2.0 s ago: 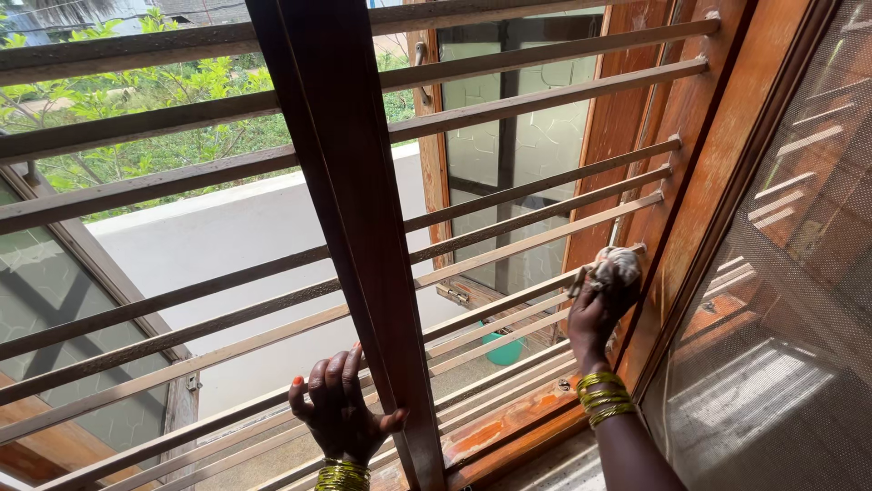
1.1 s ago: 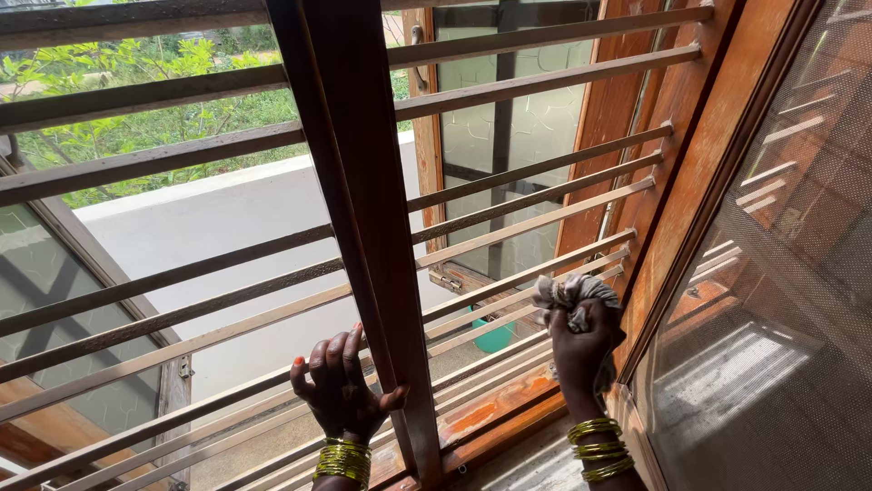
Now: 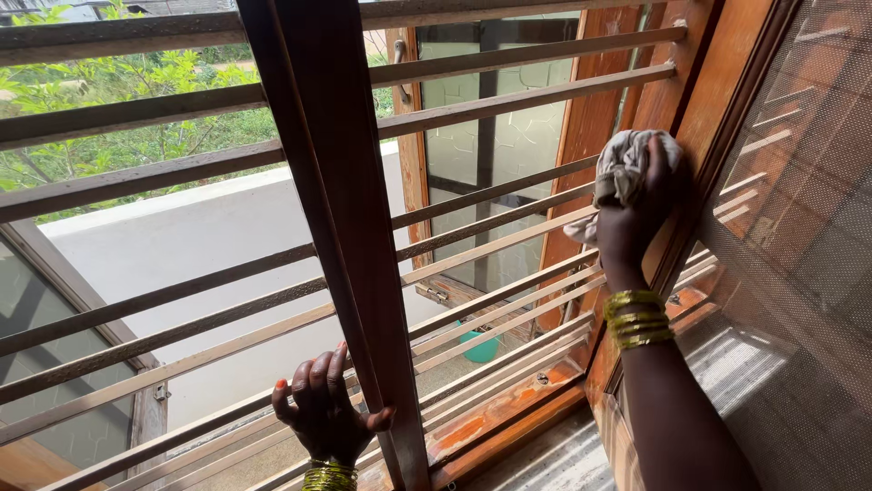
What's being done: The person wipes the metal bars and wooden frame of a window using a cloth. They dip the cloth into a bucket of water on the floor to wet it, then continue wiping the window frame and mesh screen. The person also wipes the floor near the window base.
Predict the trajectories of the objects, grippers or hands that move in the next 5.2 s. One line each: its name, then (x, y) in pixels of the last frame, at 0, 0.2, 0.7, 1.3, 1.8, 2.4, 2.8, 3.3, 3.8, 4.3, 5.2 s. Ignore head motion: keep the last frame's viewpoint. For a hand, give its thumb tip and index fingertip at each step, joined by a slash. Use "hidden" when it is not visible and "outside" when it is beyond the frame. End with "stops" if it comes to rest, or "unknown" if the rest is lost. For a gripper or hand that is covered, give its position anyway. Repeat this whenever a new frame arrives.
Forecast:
crumpled grey-white cloth: (629, 166) (616, 149) (501, 216) (504, 209) (627, 165) (616, 195) (606, 219) (654, 149) (635, 242) (617, 311) (644, 54)
right hand: (603, 170)/(655, 139) (602, 155)/(636, 119) (482, 237)/(518, 189) (485, 235)/(494, 213) (614, 193)/(635, 150) (604, 213)/(635, 170) (606, 222)/(619, 189) (636, 186)/(642, 143) (617, 255)/(627, 235) (603, 317)/(602, 311) (656, 23)/(678, 11)

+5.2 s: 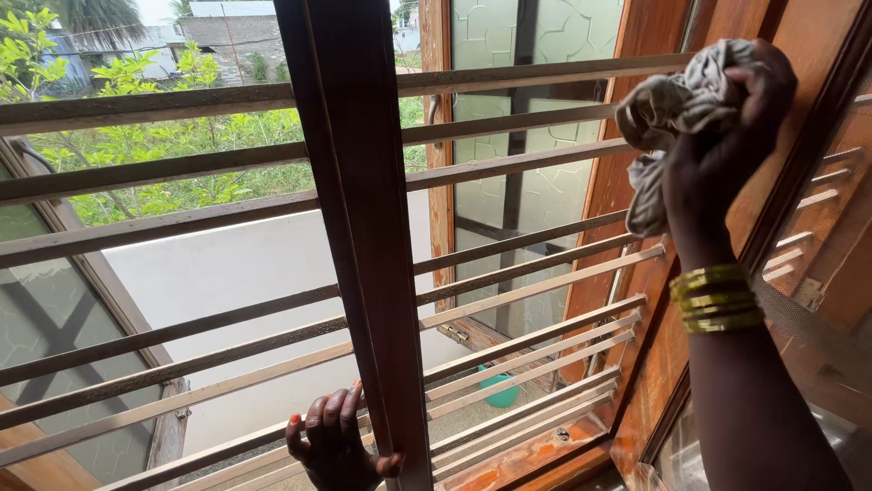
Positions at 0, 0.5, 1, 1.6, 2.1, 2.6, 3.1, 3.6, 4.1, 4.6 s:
crumpled grey-white cloth: (685, 109) (492, 112) (601, 104) (682, 103) (681, 124) (666, 110) (656, 201) (628, 325) (452, 407) (595, 362)
left hand: (402, 446)/(354, 388) (399, 447)/(350, 385) (405, 447)/(355, 382) (401, 446)/(350, 390) (561, 227)/(552, 151) (524, 193)/(526, 113) (533, 195)/(521, 118) (569, 360)/(567, 309) (561, 367)/(541, 331) (559, 363)/(534, 328)
right hand: (699, 81)/(721, 71) (486, 113)/(492, 78) (555, 96)/(586, 80) (682, 118)/(716, 79) (683, 129)/(712, 91) (660, 99)/(701, 54) (638, 220)/(686, 194) (623, 339)/(649, 318) (516, 400)/(527, 378) (569, 360)/(596, 342)

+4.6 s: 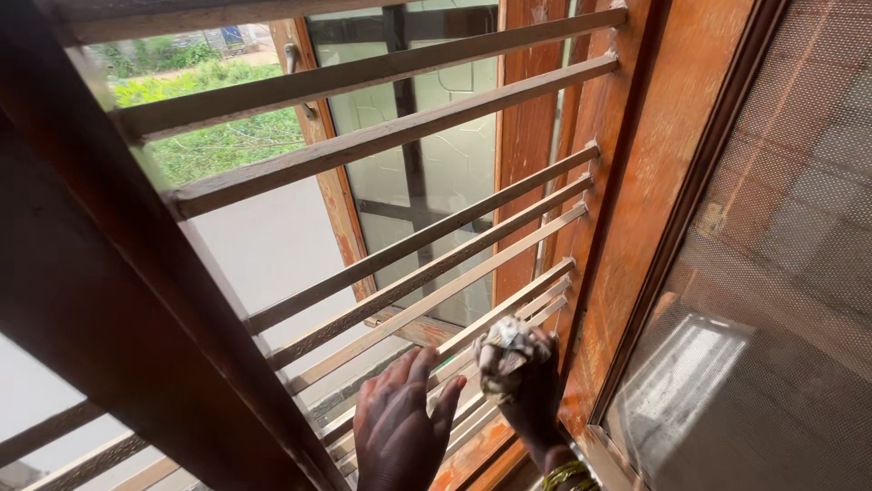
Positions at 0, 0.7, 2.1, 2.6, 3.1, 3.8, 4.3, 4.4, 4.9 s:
crumpled grey-white cloth: (511, 353) (526, 366) hidden (823, 269) outside (781, 144) (780, 57) (780, 39) outside
left hand: (462, 383)/(429, 342) (462, 319)/(456, 333) (485, 330)/(468, 313) (624, 293)/(589, 238) (677, 258)/(605, 218) (690, 275)/(615, 239) (692, 283)/(623, 245) (691, 283)/(624, 244) (693, 287)/(613, 239)
right hand: (484, 356)/(508, 332) (507, 383)/(530, 376) (463, 434)/(494, 397) (730, 328)/(826, 263) (836, 298)/outside (711, 213)/(803, 112) unknown

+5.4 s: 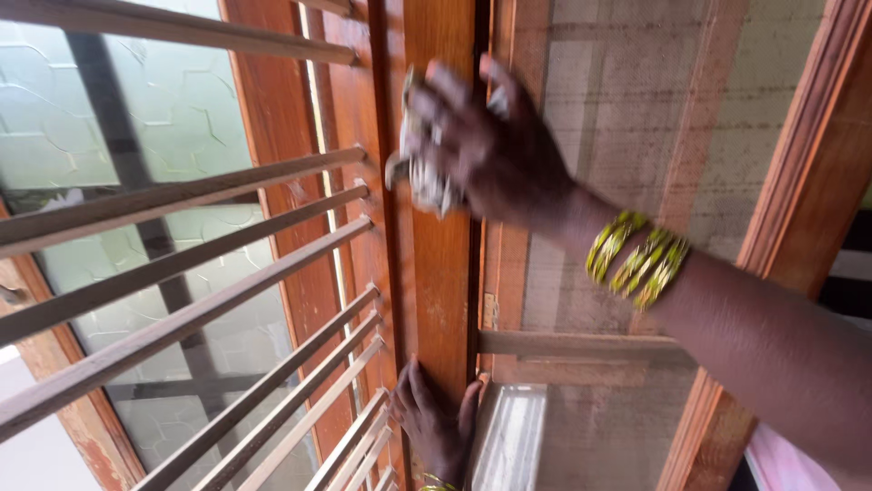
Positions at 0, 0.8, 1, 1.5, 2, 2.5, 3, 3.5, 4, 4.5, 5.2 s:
crumpled grey-white cloth: (436, 139) (435, 64) (437, 121) (427, 47) (428, 72) (438, 221) (451, 407) (489, 407) outside outside outside
left hand: (477, 384)/(410, 358) (473, 369)/(407, 343) (478, 335)/(406, 306) (477, 318)/(425, 290) (477, 328)/(422, 304) (437, 404)/(413, 377) (390, 382)/(380, 346) (447, 347)/(404, 306) (470, 357)/(455, 314) (469, 358)/(453, 318) (469, 414)/(439, 371)
right hand: (428, 162)/(411, 120) (421, 130)/(410, 45) (411, 194)/(403, 120) (418, 110)/(396, 63) (421, 133)/(426, 58) (416, 277)/(407, 228) (454, 450)/(430, 434) (454, 454)/(436, 440) outside outside outside

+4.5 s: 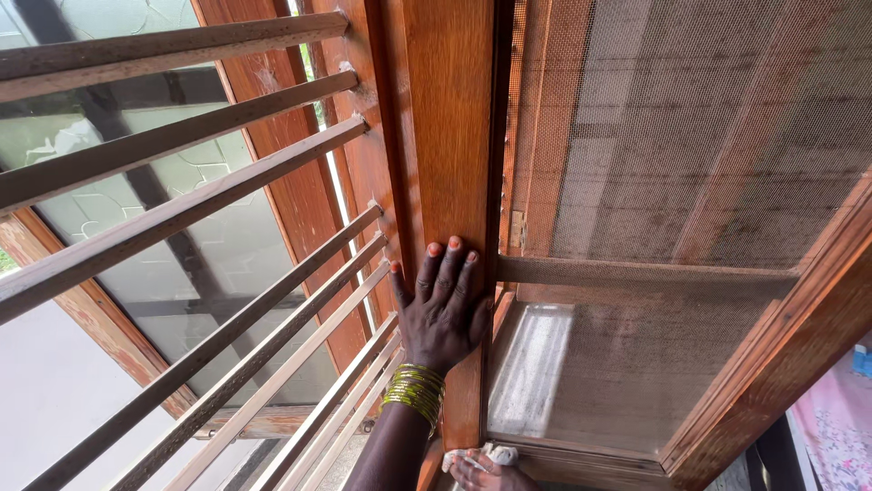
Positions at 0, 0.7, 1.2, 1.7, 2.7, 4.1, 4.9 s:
crumpled grey-white cloth: (477, 461) (548, 446) (591, 456) (495, 453) hidden hidden hidden
left hand: (489, 295)/(471, 250) (488, 350)/(456, 305) (490, 346)/(455, 311) (489, 347)/(458, 316) (494, 352)/(457, 326) outside/(535, 440) outside/(544, 438)
right hand: (467, 483)/(451, 465) (545, 480)/(526, 455) (583, 473)/(556, 456) (501, 487)/(471, 475) (538, 478)/(530, 466) outside/(597, 446) outside/(600, 447)

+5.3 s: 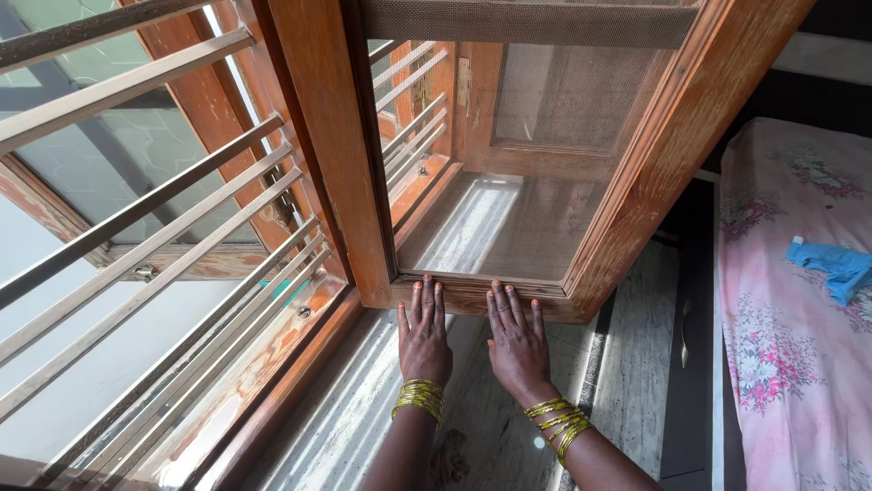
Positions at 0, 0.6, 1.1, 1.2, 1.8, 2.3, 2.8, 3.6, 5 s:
crumpled grey-white cloth: hidden hidden (478, 435) (478, 435) (478, 435) (478, 435) (493, 425) (539, 430) outside
left hand: (434, 334)/(436, 281) (498, 405)/(489, 358) (491, 475)/(479, 441) (489, 484)/(474, 452) outside outside (513, 480)/(491, 461) (506, 444)/(501, 438) (484, 470)/(469, 402)
right hand: (489, 340)/(492, 289) (506, 348)/(510, 307) (509, 412)/(499, 384) (513, 429)/(499, 401) (509, 487)/(496, 464) outside/(490, 472) (514, 484)/(508, 448) (542, 447)/(533, 432) (553, 432)/(547, 409)

